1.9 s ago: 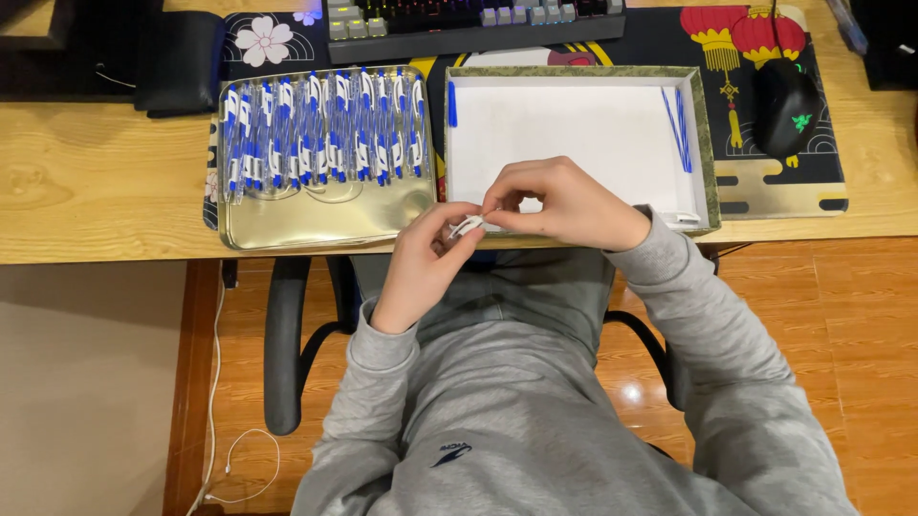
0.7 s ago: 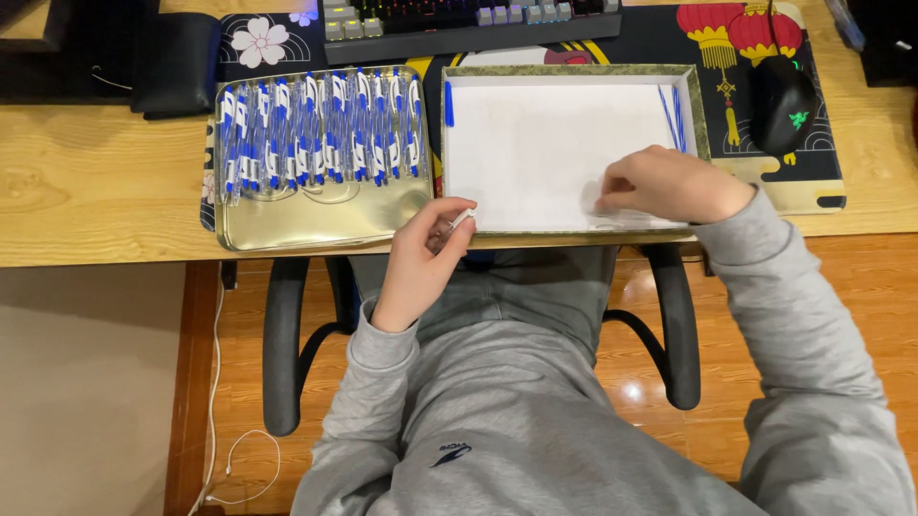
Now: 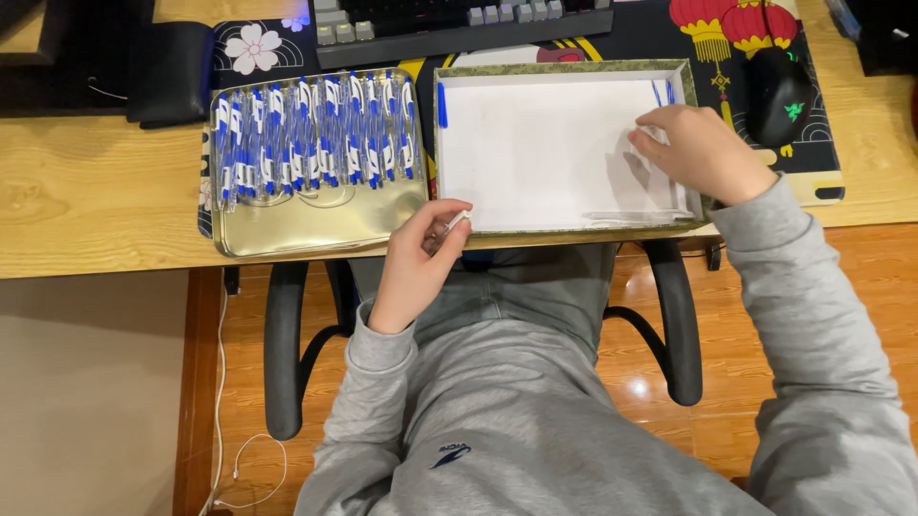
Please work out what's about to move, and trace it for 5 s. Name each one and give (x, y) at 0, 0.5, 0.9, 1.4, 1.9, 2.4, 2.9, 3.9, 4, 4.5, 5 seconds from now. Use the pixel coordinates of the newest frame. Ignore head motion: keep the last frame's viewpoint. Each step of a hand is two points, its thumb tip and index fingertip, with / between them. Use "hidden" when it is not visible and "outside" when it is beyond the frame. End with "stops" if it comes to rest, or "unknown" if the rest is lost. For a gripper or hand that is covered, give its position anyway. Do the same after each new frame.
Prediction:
blue ink refill: (657, 95) (651, 125) (599, 144) (558, 187) (533, 221) (534, 221) (522, 223) (457, 238) (448, 234) hidden hidden
left hand: (465, 226)/(470, 212) (463, 228)/(467, 213) (472, 235)/(468, 214) (479, 233)/(478, 227) (477, 234)/(478, 225) (478, 233)/(481, 227) (477, 234)/(478, 224) (476, 231)/(474, 221) stops
right hand: (632, 140)/(649, 156) (632, 134)/(644, 119) (605, 162)/(606, 141) (575, 190)/(575, 183) (555, 211)/(548, 208) (554, 209)/(545, 209) (548, 216)/(539, 214) (473, 214)/(464, 217) (464, 162)/(456, 179) (471, 140)/(444, 105) (457, 142)/(446, 114)

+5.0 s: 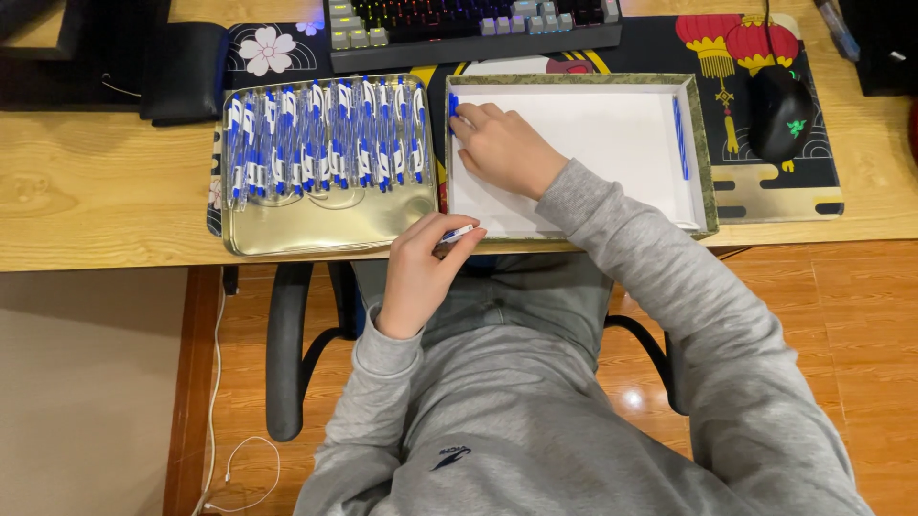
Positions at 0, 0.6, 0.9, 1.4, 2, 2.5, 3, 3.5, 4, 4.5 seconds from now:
clear pen with white clip: (452, 236) (451, 241) (445, 240) (455, 255) (471, 262) (464, 258) (467, 260) (469, 260) (438, 269) (440, 267)
blue pen plunger: (455, 109) (493, 119) (519, 125) (533, 227) (532, 243) (512, 242) (514, 241) (506, 249) hidden hidden
left hand: (481, 233)/(478, 225) (482, 233)/(476, 224) (471, 229)/(476, 220) (491, 243)/(498, 233) (502, 256)/(505, 241) (497, 248)/(498, 235) (499, 250)/(501, 235) (499, 251)/(501, 236) (430, 223)/(432, 264) (417, 216)/(426, 262)
right hand: (465, 147)/(454, 119) (510, 128)/(504, 119) (528, 138)/(511, 116) (528, 223)/(505, 217) (515, 245)/(509, 245) (522, 233)/(516, 225) (519, 235)/(524, 226) (511, 246)/(504, 245) (748, 87)/(734, 87) (768, 103)/(804, 78)

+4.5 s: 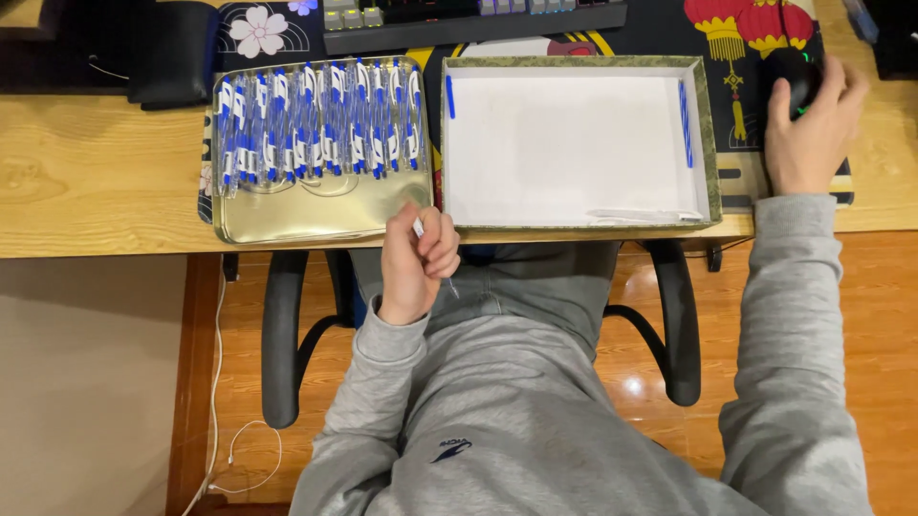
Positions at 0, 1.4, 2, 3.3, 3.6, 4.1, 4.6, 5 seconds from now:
clear pen with white clip: (435, 255) (232, 211) (219, 139) hidden hidden hidden (253, 135) (253, 135)
left hand: (411, 202)/(420, 250) (199, 206)/(239, 187) (212, 144)/(200, 117) (266, 146)/(256, 139) (270, 143)/(251, 128) (272, 146)/(250, 125) (323, 171)/(313, 151) (353, 181)/(356, 163)
right hand: (780, 85)/(819, 58) (765, 95)/(799, 58) stops

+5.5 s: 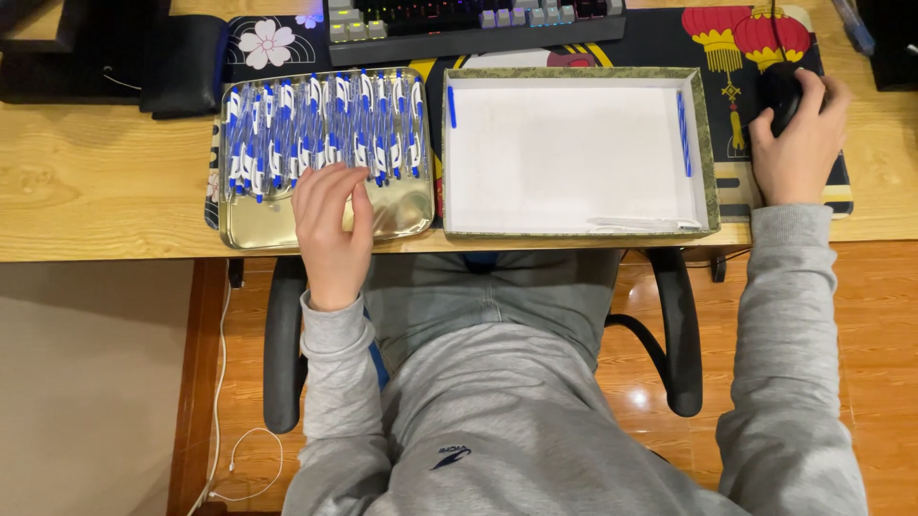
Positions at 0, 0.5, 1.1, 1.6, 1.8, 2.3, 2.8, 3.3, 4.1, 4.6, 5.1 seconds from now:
blue ink refill: (684, 133) (684, 133) (684, 133) (684, 133) (684, 133) (684, 133) (684, 133) (684, 133) (684, 133) (684, 133) (684, 110)
black computer mouse: (780, 102) (784, 101) (776, 95) (790, 100) (787, 100) (799, 101) (796, 106) (796, 106) (782, 94) (789, 106) (789, 106)
left hand: (358, 188)/(365, 174) (365, 190)/(373, 177) (487, 228)/(490, 215) (488, 224)/(492, 213) (493, 226)/(499, 215) (495, 226)/(499, 215) (504, 236)/(498, 221) (504, 239)/(495, 231) (343, 176)/(326, 157) (303, 183)/(298, 170) (282, 196)/(280, 169)
right hand: (770, 114)/(798, 74) (773, 104)/(809, 65) (752, 86)/(760, 72) (770, 113)/(803, 72) (771, 112)/(801, 72) (790, 87)/(826, 54) (643, 219)/(635, 215) (642, 226)/(647, 222) (754, 92)/(774, 60) (710, 106)/(710, 103) (631, 142)/(654, 134)

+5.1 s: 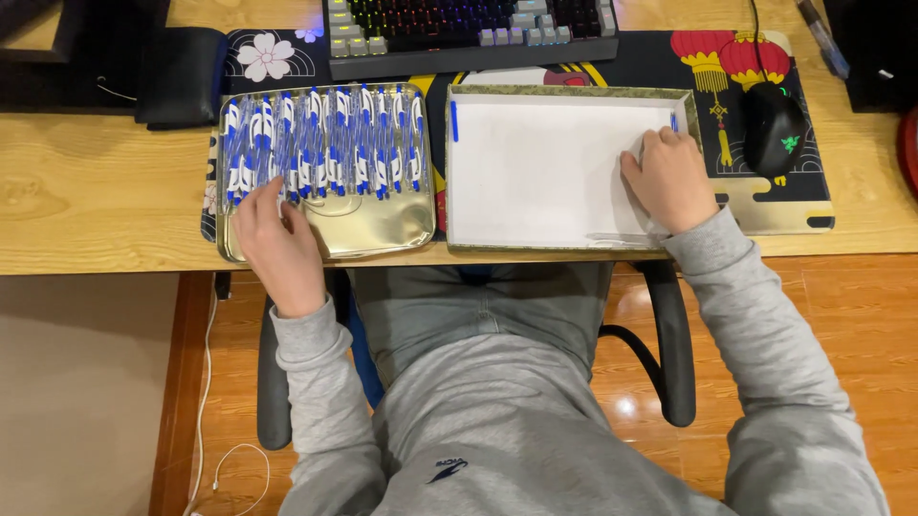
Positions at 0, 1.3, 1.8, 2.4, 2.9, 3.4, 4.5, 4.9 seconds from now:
clear pen with white clip: (278, 183) (382, 230) (387, 215) (465, 266) (511, 263) (508, 258) (541, 280) (552, 284)
blue ink refill: (674, 128) (759, 62) (768, 88) (766, 118) (565, 265) (578, 304) (567, 268) (618, 235)
blue pen plunger: hidden (363, 193) (383, 170) (449, 216) (482, 230) (465, 236) (550, 274) (575, 256)
left hand: (282, 209)/(281, 182) (375, 209)/(392, 185) (373, 206)/(405, 200) (461, 249)/(466, 234) (507, 256)/(503, 241) (497, 256)/(489, 245) (544, 288)/(542, 261) (550, 297)/(558, 280)
right hand: (624, 157)/(647, 150) (758, 75)/(751, 105) (772, 97)/(769, 114) (779, 83)/(766, 97) (569, 263)/(555, 260) (548, 287)/(534, 281) (545, 271)/(537, 257) (574, 233)/(554, 234)

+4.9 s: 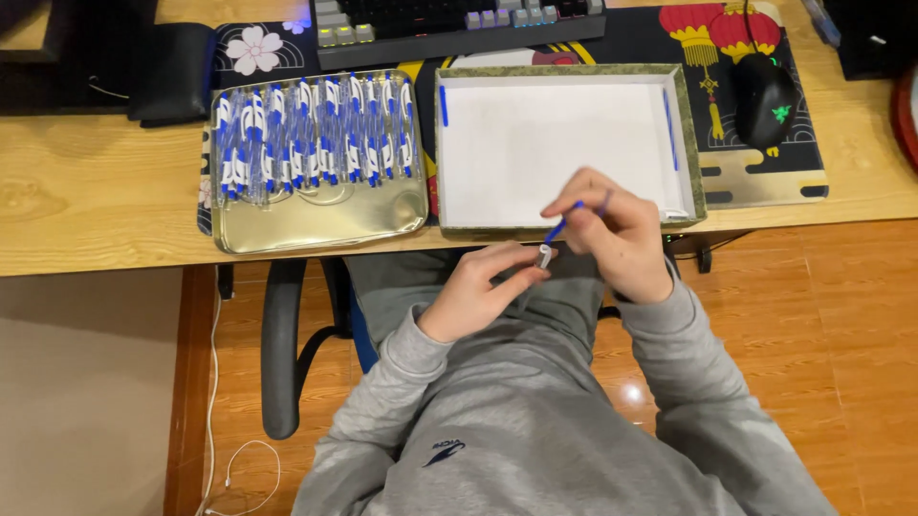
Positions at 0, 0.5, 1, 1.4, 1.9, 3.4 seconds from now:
clear pen with white clip: (544, 258) (548, 257) (504, 253) (520, 238) (554, 217) (646, 128)
blue ink refill: (605, 202) (490, 73) (453, 93) (522, 87) (621, 217) (678, 125)
blue pen plunger: (562, 224) (475, 91) (444, 104) stops
left hand: (542, 270)/(550, 253) (544, 272)/(551, 255) (511, 237)/(513, 205) (522, 246)/(522, 227) (495, 229)/(498, 215) (587, 347)/(582, 351)
right hand: (562, 203)/(543, 205) (478, 85)/(496, 78) (446, 127)/(457, 100) (503, 92)/(521, 103) (551, 236)/(542, 208) (638, 145)/(647, 138)

